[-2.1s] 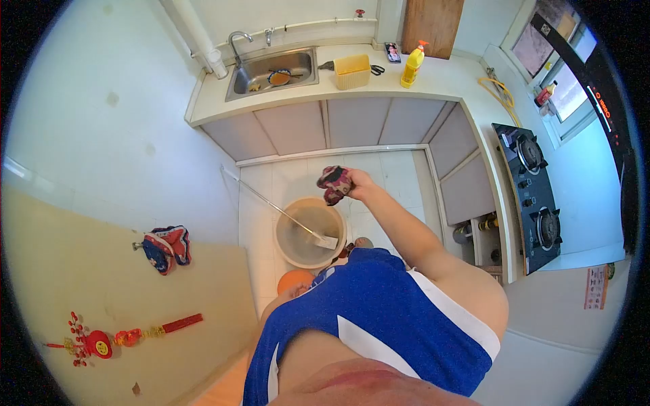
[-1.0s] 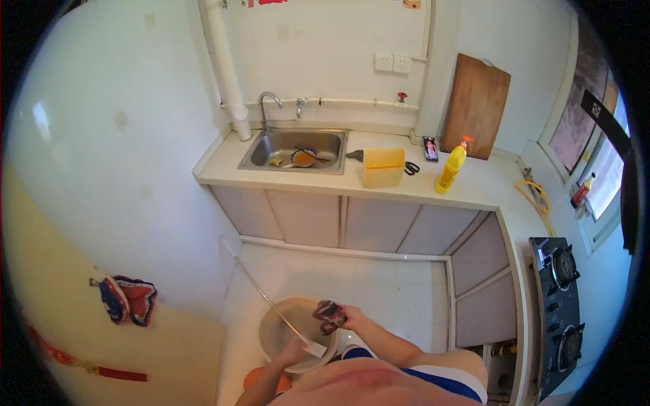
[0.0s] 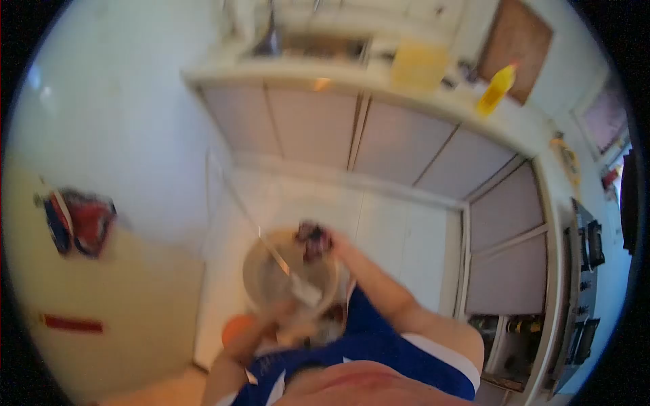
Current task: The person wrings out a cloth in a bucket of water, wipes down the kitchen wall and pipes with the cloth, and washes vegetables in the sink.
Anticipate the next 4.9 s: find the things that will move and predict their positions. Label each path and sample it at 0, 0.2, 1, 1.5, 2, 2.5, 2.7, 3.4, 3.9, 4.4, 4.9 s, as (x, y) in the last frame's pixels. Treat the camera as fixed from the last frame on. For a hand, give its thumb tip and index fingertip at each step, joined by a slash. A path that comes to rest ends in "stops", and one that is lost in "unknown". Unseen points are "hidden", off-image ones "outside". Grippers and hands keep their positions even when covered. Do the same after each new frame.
purple and black patterned cloth: (314, 242) (304, 243) (295, 261) (299, 265) (300, 266) (302, 270) (303, 278) (305, 272) (297, 275) (299, 271) (302, 267)
left hand: (295, 294)/(296, 289) (278, 281)/(278, 273) (296, 281)/(295, 278) (300, 279)/(300, 277) (292, 266)/(299, 264) (301, 272)/(300, 273) (295, 269)/(301, 269) (303, 274)/(298, 276) (290, 271)/(297, 269) (301, 271)/(298, 267) (296, 267)/(294, 268)
right hand: (318, 220)/(309, 224) (308, 227)/(300, 229) (303, 264)/(302, 257) (303, 275)/(299, 263) (289, 271)/(289, 270) (309, 268)/(306, 261) (298, 268)/(298, 267) (312, 265)/(309, 261) (294, 282)/(293, 277) (301, 262)/(301, 263) (305, 258)/(306, 255)

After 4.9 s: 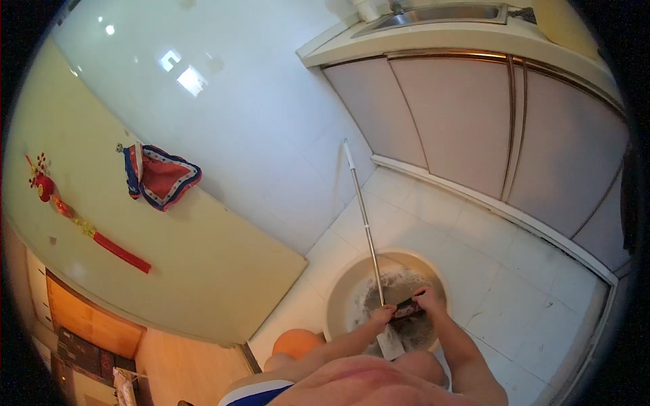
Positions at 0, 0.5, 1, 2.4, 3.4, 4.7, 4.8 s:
purple and black patterned cloth: (406, 307) (409, 320) (404, 318) (406, 308) (401, 307) (405, 309) (399, 313)
left hand: (399, 304)/(398, 304) (401, 313)/(406, 315) (400, 299)/(410, 304) (402, 306)/(399, 309) stops
right hand: (415, 297)/(417, 294) (411, 307)/(410, 310) (400, 300)/(405, 301) (419, 304)/(421, 298) (415, 298)/(417, 297) (411, 309)/(413, 303) (396, 307)/(396, 303)

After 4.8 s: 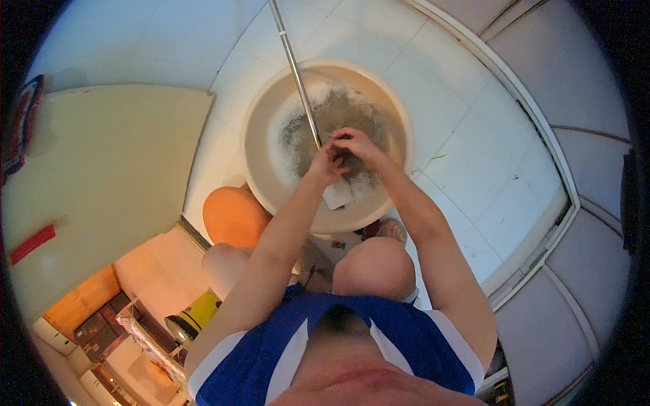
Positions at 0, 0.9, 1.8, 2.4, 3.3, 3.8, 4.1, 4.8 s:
purple and black patterned cloth: (341, 149) (347, 146) (338, 137) (320, 142) (326, 124) (303, 142) (315, 155) (330, 126)
left hand: (333, 137)/(336, 137) (336, 141)/(340, 140) (306, 130)/(328, 124) (301, 127)/(324, 127) (324, 128)/(318, 122) (257, 124)/(295, 115) (311, 142)/(329, 144) (343, 153)/(333, 142)
right hand: (336, 142)/(335, 136) (359, 145)/(361, 133) (355, 94)/(363, 97) (321, 107)/(330, 105) (327, 105)/(321, 107) (308, 107)/(309, 101) (292, 117)/(292, 104) (326, 105)/(331, 109)

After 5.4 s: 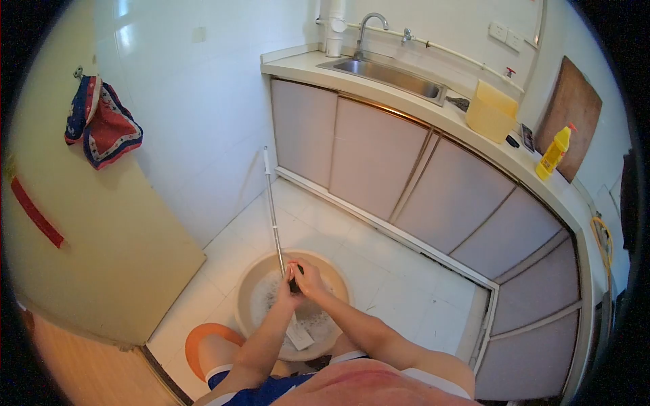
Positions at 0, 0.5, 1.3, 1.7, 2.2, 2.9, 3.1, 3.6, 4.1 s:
purple and black patterned cloth: (296, 281) (317, 295) (296, 296) (301, 292) (302, 282) (292, 264) (286, 252) (229, 122) (318, 150)
left hand: (289, 267)/(303, 267) (321, 290)/(319, 289) (317, 317)/(324, 314) (290, 280)/(304, 278) (311, 295)/(310, 298) (309, 288)/(305, 280) (306, 287)/(298, 267) (180, 146)/(199, 136) (217, 126)/(218, 131)
right hand: (297, 260)/(294, 258) (295, 270)/(286, 274) (285, 284)/(284, 290) (301, 268)/(297, 265) (297, 267)/(297, 269) (296, 265)/(296, 266) (280, 246)/(284, 249) (288, 15)/(292, 84) (526, 132)/(511, 99)

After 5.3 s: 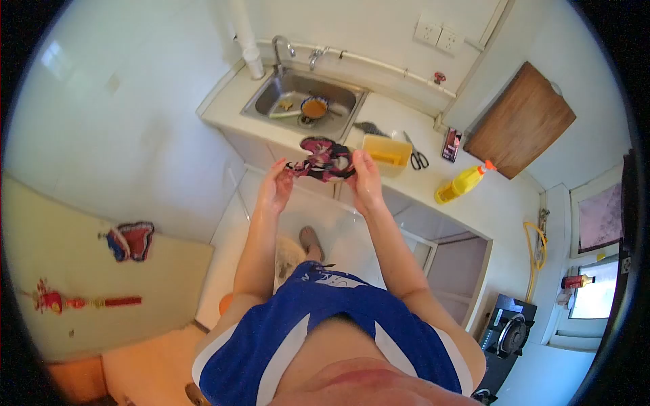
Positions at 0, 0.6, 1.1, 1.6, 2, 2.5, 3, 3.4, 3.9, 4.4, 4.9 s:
purple and black patterned cloth: (325, 160) (302, 104) (309, 83) (333, 60) (372, 71) (398, 65) (396, 68) (435, 66) (468, 56) (466, 46) (471, 37)
left hand: (281, 161)/(284, 159) (298, 97)/(302, 92) (303, 85)/(303, 79) (311, 52)/(317, 47) (357, 51)/(358, 49) (371, 51)/(370, 48) (368, 58)/(369, 49) (340, 86)/(341, 80) (315, 95)/(315, 91) (315, 92)/(314, 88) (310, 96)/(309, 91)
right hand: (351, 152)/(347, 156) (307, 83)/(307, 82) (312, 60)/(320, 47) (362, 58)/(367, 52) (398, 68)/(393, 63) (417, 56)/(417, 52) (414, 55)/(411, 60) (449, 62)/(454, 56) (459, 43)/(471, 41) (450, 41)/(456, 35) (470, 38)/(476, 29)

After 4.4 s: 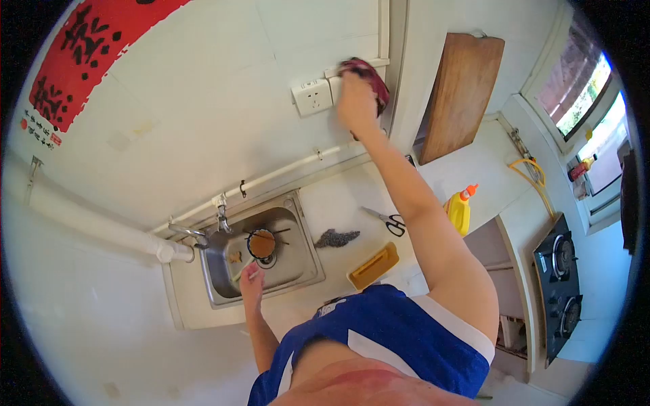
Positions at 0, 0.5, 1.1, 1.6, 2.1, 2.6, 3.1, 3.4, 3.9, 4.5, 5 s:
purple and black patterned cloth: (371, 81) (373, 68) outside outside (338, 10) (222, 117) (337, 34) (350, 62) (243, 133) (363, 118) (375, 96)
left hand: (261, 269)/(256, 262) (261, 275)/(255, 267) (258, 279)/(251, 273) (269, 271)/(263, 263) (272, 267)/(268, 260) (277, 253)/(272, 246) (273, 266)/(269, 258) (271, 272)/(267, 263) (262, 285)/(258, 278) (270, 284)/(264, 276) (273, 277)/(269, 270)
right hand: (347, 89)/(348, 74) (372, 69)/(372, 49) outside outside outside (204, 125)/(189, 123) (321, 17)/outside (338, 41)/(360, 35) (223, 132)/(241, 111) (363, 81)/(368, 81) (374, 56)/(383, 57)

